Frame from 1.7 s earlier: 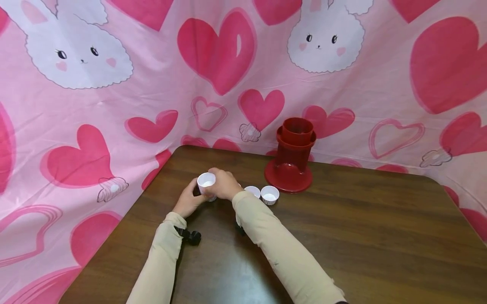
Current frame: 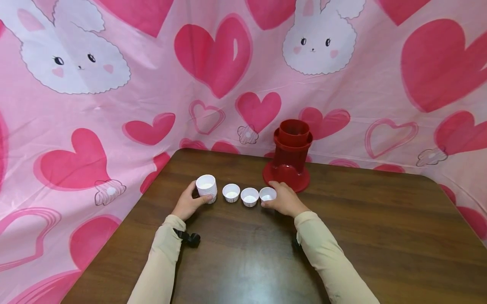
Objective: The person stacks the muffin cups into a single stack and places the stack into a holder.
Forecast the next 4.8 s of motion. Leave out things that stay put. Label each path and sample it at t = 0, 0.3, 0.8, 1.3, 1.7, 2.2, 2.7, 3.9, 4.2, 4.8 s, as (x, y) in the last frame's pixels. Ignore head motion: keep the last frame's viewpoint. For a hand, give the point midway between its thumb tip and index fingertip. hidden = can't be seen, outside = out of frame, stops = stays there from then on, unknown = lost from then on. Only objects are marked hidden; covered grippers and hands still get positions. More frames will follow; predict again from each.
white muffin cup: (268, 196) (269, 196) (269, 192) (254, 183) (232, 177) (206, 173) (202, 177) (206, 183) stops
right hand: (265, 195) (267, 198) (266, 194) (251, 181) (228, 177) (202, 172) (200, 176) (238, 185) (247, 193) (248, 196)

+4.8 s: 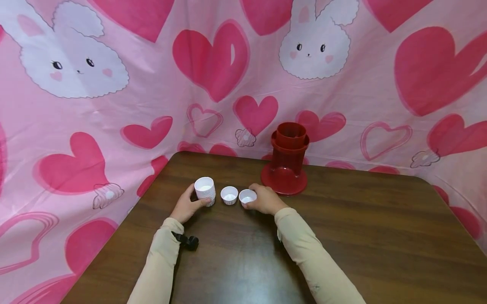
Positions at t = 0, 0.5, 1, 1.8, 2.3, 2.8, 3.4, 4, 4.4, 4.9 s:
white muffin cup: (247, 198) (249, 195) (248, 196) (242, 187) (241, 181) (232, 176) (219, 177) (210, 177) (203, 177) (202, 183)
right hand: (246, 199) (246, 195) (245, 195) (241, 186) (238, 180) (230, 176) (216, 177) (208, 177) (199, 177) (200, 183)

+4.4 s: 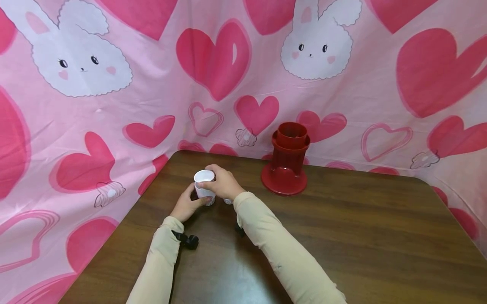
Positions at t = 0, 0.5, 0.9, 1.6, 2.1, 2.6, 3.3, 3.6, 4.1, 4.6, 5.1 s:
white muffin cup: (228, 201) hidden hidden (231, 194) (233, 191) (231, 186) (216, 177) (211, 178) (203, 177) (202, 183) (204, 184)
right hand: (200, 177) (200, 183) (208, 184) (228, 193) (230, 191) (227, 185) (211, 175) (206, 175) (198, 175) (198, 182) (200, 184)

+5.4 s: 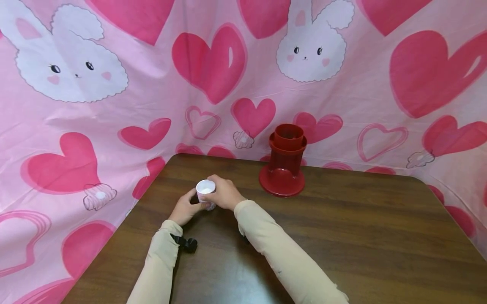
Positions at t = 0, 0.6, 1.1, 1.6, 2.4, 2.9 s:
stack of white muffin cups: (207, 195) (224, 201) (242, 206) (258, 176) (289, 117) (291, 124)
white muffin cup: (205, 188) (222, 194) (241, 199) (259, 169) (291, 107) (291, 117)
left hand: (207, 196) (219, 203) (235, 208) (250, 178) (283, 116) (288, 124)
right hand: (202, 189) (221, 197) (241, 204) (259, 174) (292, 110) (295, 120)

